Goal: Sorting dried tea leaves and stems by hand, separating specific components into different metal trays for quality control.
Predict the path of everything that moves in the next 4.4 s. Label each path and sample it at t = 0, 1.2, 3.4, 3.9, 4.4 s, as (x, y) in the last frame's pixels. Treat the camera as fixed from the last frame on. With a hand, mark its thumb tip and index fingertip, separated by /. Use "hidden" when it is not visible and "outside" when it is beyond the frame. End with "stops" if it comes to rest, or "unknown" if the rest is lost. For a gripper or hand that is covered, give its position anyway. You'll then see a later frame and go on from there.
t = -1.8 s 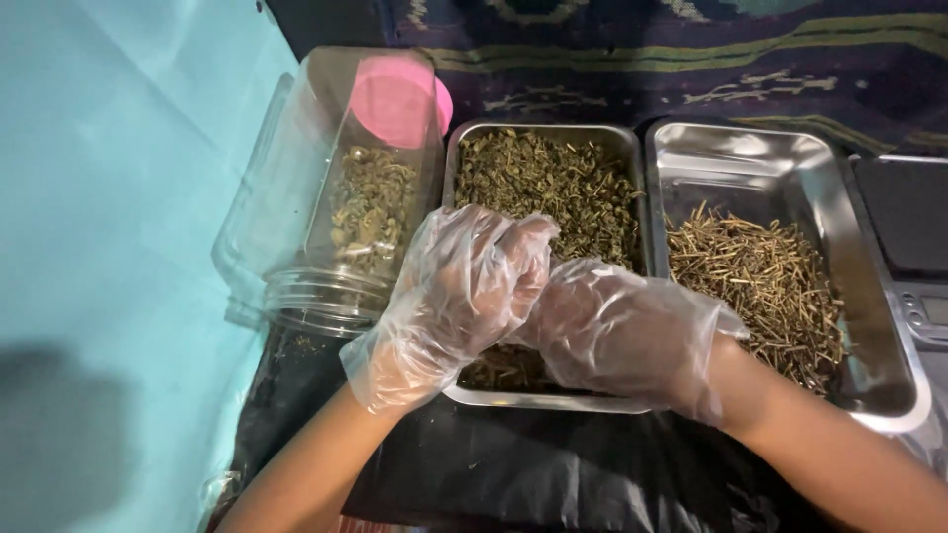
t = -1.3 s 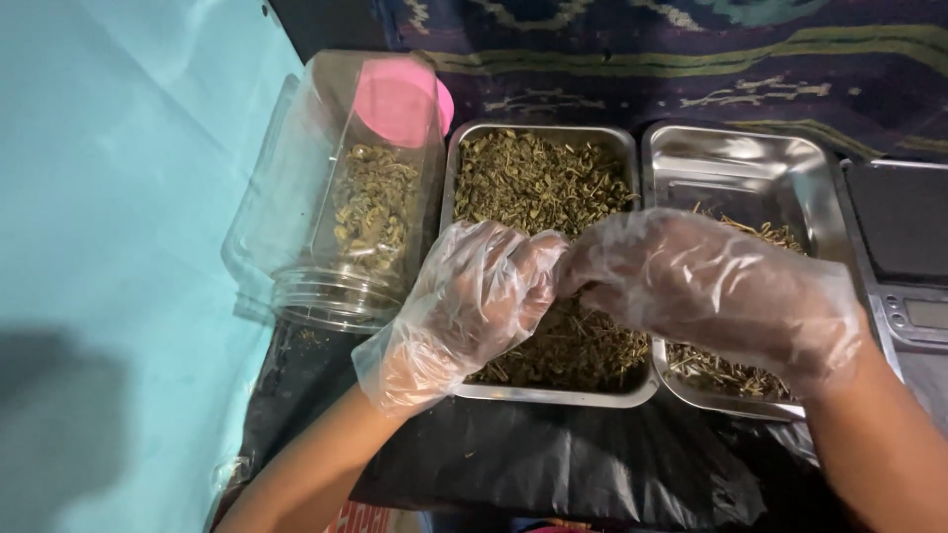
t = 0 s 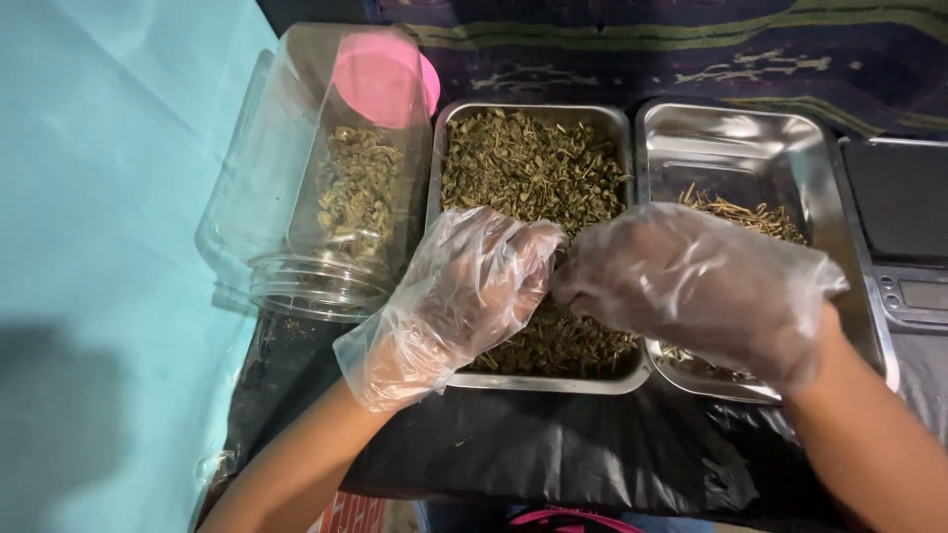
small bunch of dried tea leaves: hidden (547, 287) (523, 272) (535, 273) (565, 283)
left hand: (533, 254)/(553, 234) (573, 273)/(565, 267) (534, 255)/(546, 240) (541, 253)/(552, 242) (559, 267)/(566, 277)
right hand: (808, 204)/(609, 246) (663, 223)/(640, 218) (811, 179)/(766, 199) (613, 271)/(593, 276) (660, 255)/(647, 253)

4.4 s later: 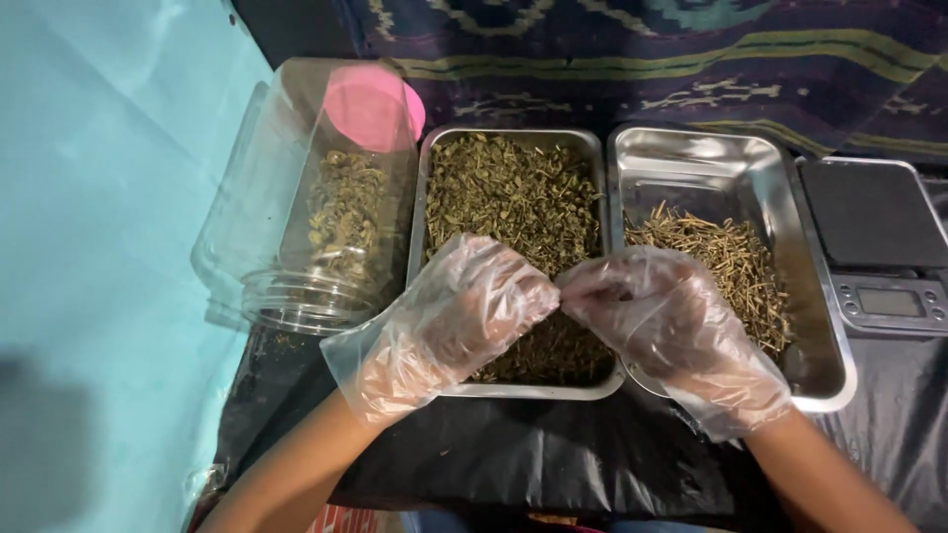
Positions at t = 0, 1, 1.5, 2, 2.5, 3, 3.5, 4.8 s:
small bunch of dried tea leaves: (539, 299) (497, 280) (496, 274) (492, 283) (491, 287) (490, 284) (486, 291) (515, 289)
left hand: (533, 284)/(541, 293) (513, 263)/(519, 253) (506, 253)/(515, 237) (507, 250)/(522, 237) (504, 252)/(524, 239) (504, 249)/(519, 243) (501, 258)/(515, 251) (540, 289)/(528, 273)
right hand: (626, 272)/(615, 269) (553, 339)/(534, 286) (558, 237)/(557, 265) (563, 300)/(564, 321) (667, 365)/(658, 253) (776, 161)/(699, 239) (712, 289)/(684, 275) (580, 266)/(567, 275)

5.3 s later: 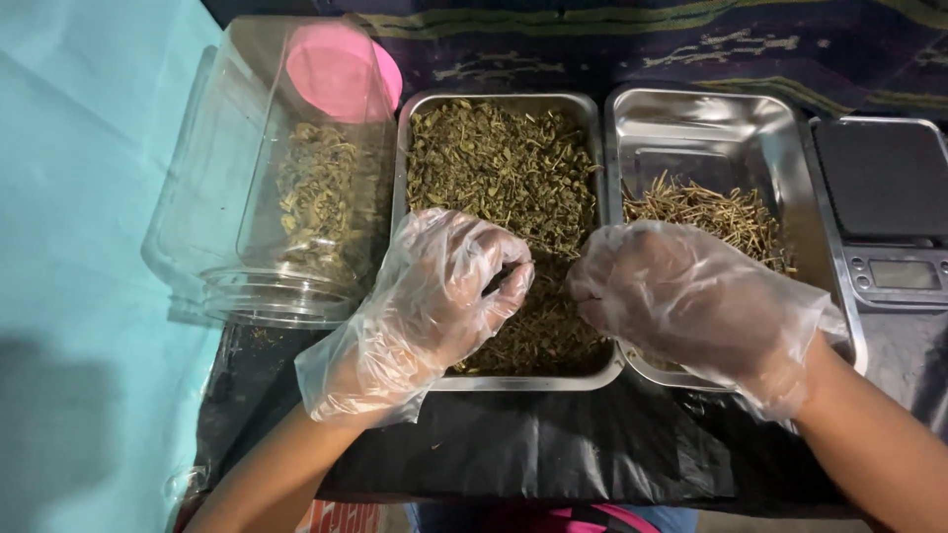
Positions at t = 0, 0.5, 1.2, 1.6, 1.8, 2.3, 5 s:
small bunch of dried tea leaves: (499, 277) (499, 273) (487, 300) (263, 379) (272, 347) (286, 345) hidden
left hand: (523, 264)/(513, 262) (538, 263)/(538, 253) (527, 296)/(523, 281) (296, 343)/(298, 343) (305, 317)/(292, 320) (302, 322)/(293, 312) (520, 250)/(514, 238)
right hand: (619, 236)/(637, 225) (540, 261)/(554, 283) (781, 151)/(684, 172) (693, 245)/(693, 278) (686, 210)/(721, 207) (652, 218)/(678, 212) (543, 242)/(542, 242)

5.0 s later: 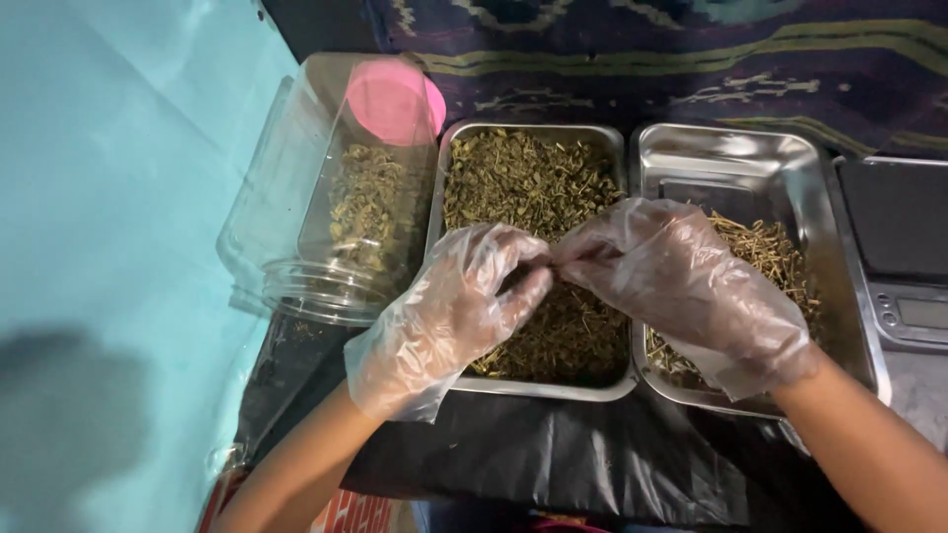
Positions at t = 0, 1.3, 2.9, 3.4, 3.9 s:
pinch of dried tea leaves: (518, 274) (473, 274) (513, 293) (499, 280) (494, 275)
left hand: (541, 267)/(536, 255) (486, 248)/(509, 237) (555, 294)/(549, 281) (527, 277)/(532, 267) (534, 275)/(539, 259)
right hand: (563, 262)/(563, 262) (637, 311)/(582, 285) (581, 292)/(564, 287) (581, 272)/(570, 271) (575, 275)/(553, 264)

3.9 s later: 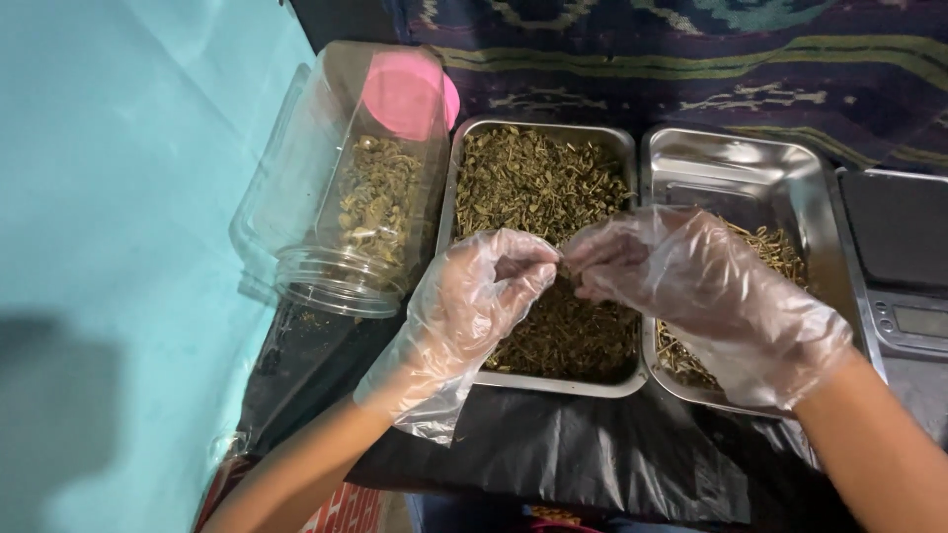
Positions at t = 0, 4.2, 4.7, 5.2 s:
left hand: (550, 272)/(554, 257) (492, 253)/(492, 259) (538, 263)/(580, 248) (550, 255)/(583, 272)
right hand: (590, 273)/(567, 263) (756, 309)/(710, 284) (756, 292)/(727, 266) (828, 159)/(702, 239)

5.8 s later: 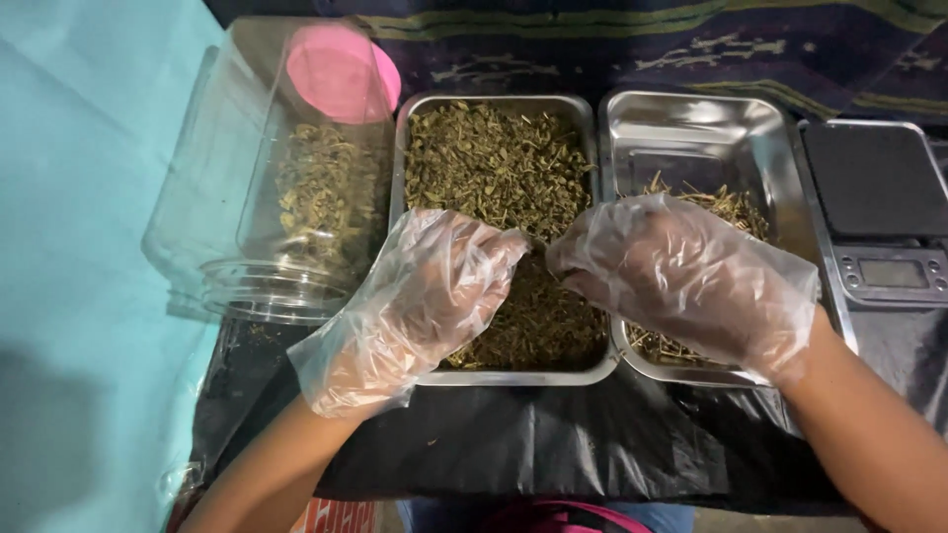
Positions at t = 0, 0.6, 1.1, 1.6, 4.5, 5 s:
left hand: (503, 263)/(517, 241) (493, 258)/(514, 228) (526, 269)/(516, 257) (522, 256)/(522, 253) (483, 222)/(489, 202) (480, 218)/(491, 201)
right hand: (634, 214)/(595, 203) (680, 215)/(596, 232) (623, 209)/(545, 257) (550, 254)/(551, 273) (563, 264)/(521, 224) (601, 261)/(572, 231)

